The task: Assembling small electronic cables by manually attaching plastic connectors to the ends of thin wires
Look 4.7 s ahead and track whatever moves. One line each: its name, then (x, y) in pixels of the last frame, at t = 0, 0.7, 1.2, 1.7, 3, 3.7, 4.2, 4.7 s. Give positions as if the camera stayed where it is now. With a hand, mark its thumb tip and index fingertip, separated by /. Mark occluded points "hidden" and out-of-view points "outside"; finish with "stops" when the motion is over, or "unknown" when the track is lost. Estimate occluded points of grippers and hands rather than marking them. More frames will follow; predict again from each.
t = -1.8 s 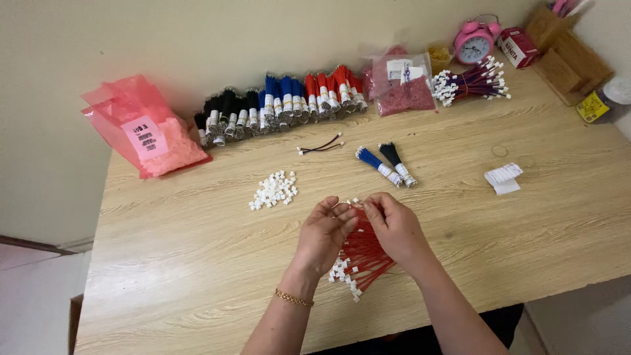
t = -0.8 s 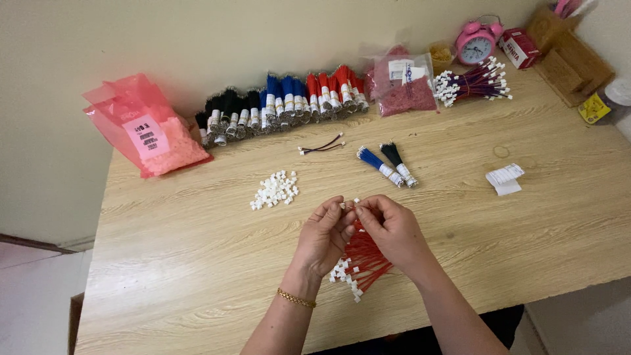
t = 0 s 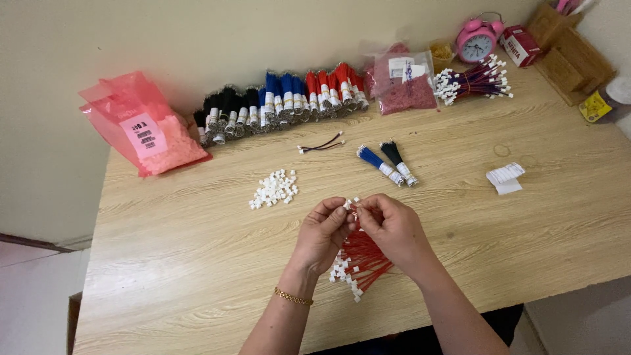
left hand: (344, 209)/(345, 202) (348, 211)/(350, 205) (345, 209)/(342, 201) (287, 200)/(283, 201) (346, 208)/(353, 202) (350, 209)/(356, 202) (294, 199)/(285, 196) (312, 200)/(307, 196)
right hand: (361, 209)/(361, 210) (358, 214)/(362, 215) (375, 197)/(367, 198) (376, 201)/(377, 199) (364, 210)/(363, 210) (356, 213)/(362, 214) (365, 208)/(361, 206) (361, 210)/(358, 209)

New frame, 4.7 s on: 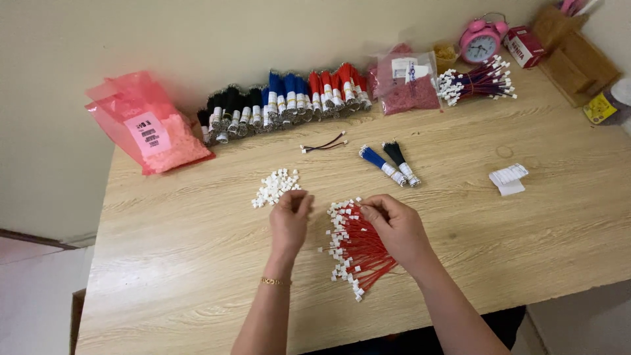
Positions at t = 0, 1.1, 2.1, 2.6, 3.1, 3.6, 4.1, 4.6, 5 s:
bundle of blue wires: (382, 165) (382, 165) (382, 165) (379, 161) (379, 160) (370, 179) (367, 186) (364, 199) (355, 184)
white paper bundle wrapper: (394, 175) (394, 175) (394, 175) (390, 169) (388, 165) (378, 167) (373, 171) (371, 175) (362, 168)
rubber band: hidden hidden hidden hidden hidden (378, 170) (375, 176) (377, 190) hidden
left hand: (314, 200)/(310, 196) (350, 217)/(348, 208) (348, 212)/(349, 205) (348, 209)/(348, 202) (352, 192)/(347, 171) (377, 187)/(385, 169) (372, 189)/(382, 192) (369, 189)/(379, 196) (360, 185)/(356, 160)
right hand: (364, 210)/(361, 209) (360, 219)/(362, 218) (360, 215)/(360, 214) (385, 177)/(388, 170) (389, 170)/(394, 160) (392, 179)/(397, 168) (385, 180)/(388, 185) (381, 191)/(381, 193) (402, 195)/(399, 181)

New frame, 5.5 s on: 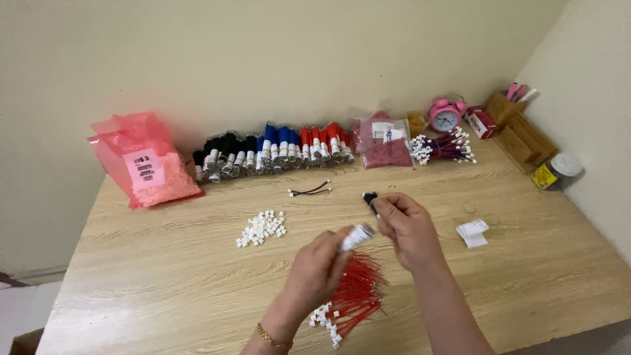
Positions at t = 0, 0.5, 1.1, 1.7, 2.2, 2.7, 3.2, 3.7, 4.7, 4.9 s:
bundle of blue wires: (345, 245) (327, 227) (333, 234) (349, 253) (338, 254) (347, 260) (361, 272) (360, 275) (390, 284) (388, 294)
loose white paper label: (472, 233) (472, 233) (472, 233) (472, 233) (473, 235) (473, 238) (546, 319) (550, 328) hidden hidden
white paper bundle wrapper: (356, 237) (332, 214) (338, 221) (359, 243) (345, 233) (356, 241) (372, 249) (371, 253) (405, 270) (404, 283)
left hand: (349, 253)/(353, 227) (331, 229)/(338, 215) (336, 239)/(343, 218) (351, 260)/(357, 240) (335, 247)/(345, 248) (348, 255)/(356, 258) (363, 262)/(372, 259) (360, 265)/(364, 260) (394, 292)/(403, 270) (394, 303)/(393, 269)
right hand: (379, 204)/(377, 205) (356, 231)/(355, 229) (347, 241)/(342, 233) (399, 210)/(396, 214) (460, 208)/(457, 211) (464, 239)/(471, 232) (529, 316)/(534, 310) (533, 324)/(540, 319) (398, 278)/(399, 256) (403, 277)/(409, 276)

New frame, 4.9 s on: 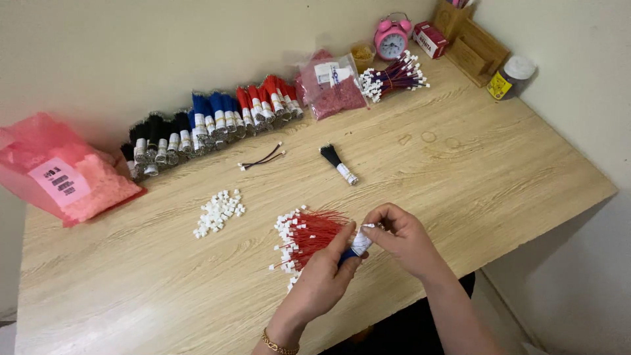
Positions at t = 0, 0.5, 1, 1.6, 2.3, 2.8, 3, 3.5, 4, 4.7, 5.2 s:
pile of red wires with white connectors: (307, 237) (307, 237) (307, 237) (307, 237) (265, 260) (169, 287) (167, 295) (153, 306) (150, 315) (159, 321) (207, 312)
bundle of blue wires: (351, 252) (354, 239) (365, 246) (386, 213) (376, 202) (364, 206) (361, 207) (376, 210) stops
white paper bundle wrapper: (362, 240) (429, 222) hidden hidden hidden hidden hidden hidden hidden hidden hidden
small bunch of blue wires: hidden hidden hidden hidden hidden hidden hidden (386, 176) (383, 173) (353, 203) (334, 220)
left hand: (358, 259)/(354, 224) (350, 255)/(359, 225) (363, 260)/(354, 214) (341, 242)/(318, 205) (310, 263)/(302, 237) (214, 284)/(200, 256) (180, 275)/(170, 256) (163, 259)/(165, 251) (160, 286)/(169, 260) (183, 269)/(162, 254) (232, 268)/(215, 250)
right hand: (365, 229)/(370, 227) (446, 214)/(453, 214) (382, 255)/(372, 236) (392, 227)/(395, 224) (381, 212)/(391, 202) (362, 212)/(374, 190) (367, 198)/(377, 191) (390, 181)/(393, 176) (391, 179)/(390, 174) (359, 210)/(354, 202) (338, 225)/(334, 219)

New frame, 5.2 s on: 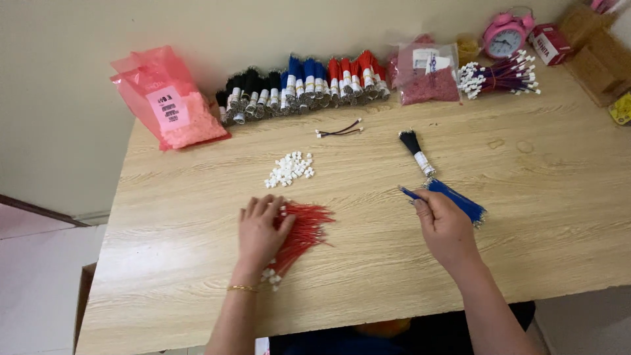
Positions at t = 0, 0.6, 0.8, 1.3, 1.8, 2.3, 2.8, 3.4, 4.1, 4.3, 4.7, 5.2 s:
pile of red wires with white connectors: (293, 235) (341, 231) stops
small bunch of blue wires: (412, 195) (398, 209) (402, 206) (409, 206) (417, 210) (423, 202) (422, 197) (419, 200) (415, 203) (409, 205) (405, 199) (428, 189)
red wire with white connector: hidden hidden hidden (356, 199) (395, 206) (396, 205) (397, 200) (393, 199) (393, 199) (392, 199) (392, 200) (397, 211)
left hand: (295, 218)/(284, 199) (331, 201)/(327, 200) (328, 202)/(326, 202) (353, 204)/(357, 196) (392, 206)/(394, 205) (384, 196)/(388, 192) (389, 200)/(391, 196) (385, 200)/(388, 190) (384, 203)/(386, 192) (387, 202)/(389, 192) (349, 187)/(346, 172) (327, 205)/(326, 202)
right hand: (416, 201)/(412, 195) (391, 212)/(390, 208) (398, 209)/(396, 208) (401, 209)/(399, 208) (404, 215)/(404, 207) (407, 209)/(409, 203) (411, 194)/(406, 196) (404, 199)/(407, 200) (402, 202)/(409, 204) (398, 203)/(403, 204) (404, 205)/(403, 207) (423, 194)/(423, 188)

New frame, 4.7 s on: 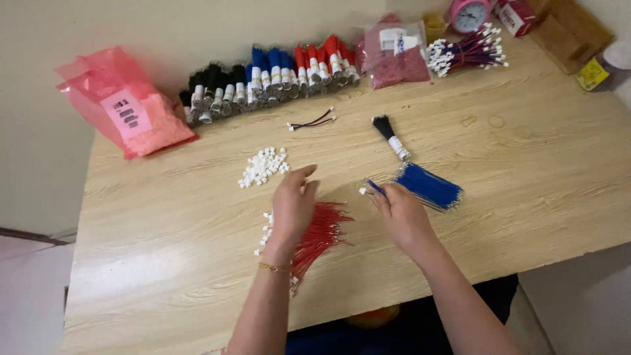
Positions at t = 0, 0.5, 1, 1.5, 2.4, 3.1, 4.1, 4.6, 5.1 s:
small bunch of blue wires: (378, 189) (398, 177) (365, 193) (365, 194) (376, 203) (377, 201) (371, 201) (376, 201) (389, 185)
red wire with white connector: (365, 191) (370, 204) hidden hidden (362, 193) (363, 191) (360, 191) (360, 191) (365, 197)
red wire with white connector: hidden hidden (313, 195) (329, 201) (358, 212) (358, 208) (357, 206) (360, 201) (366, 206)
left hand: (320, 182)/(316, 167) (302, 202)/(301, 199) (309, 189)/(315, 182) (307, 184)/(302, 183) (348, 194)/(353, 196) (345, 199)/(356, 195) (349, 200)/(353, 193) (340, 194)/(341, 185) (274, 202)/(275, 196)
right hand: (376, 196)/(377, 197) (393, 183)/(394, 176) (360, 203)/(359, 204) (360, 205)/(360, 206) (359, 211)/(364, 209) (364, 210)/(370, 209) (363, 209)/(369, 209) (365, 204)/(370, 205) (381, 186)/(385, 199)

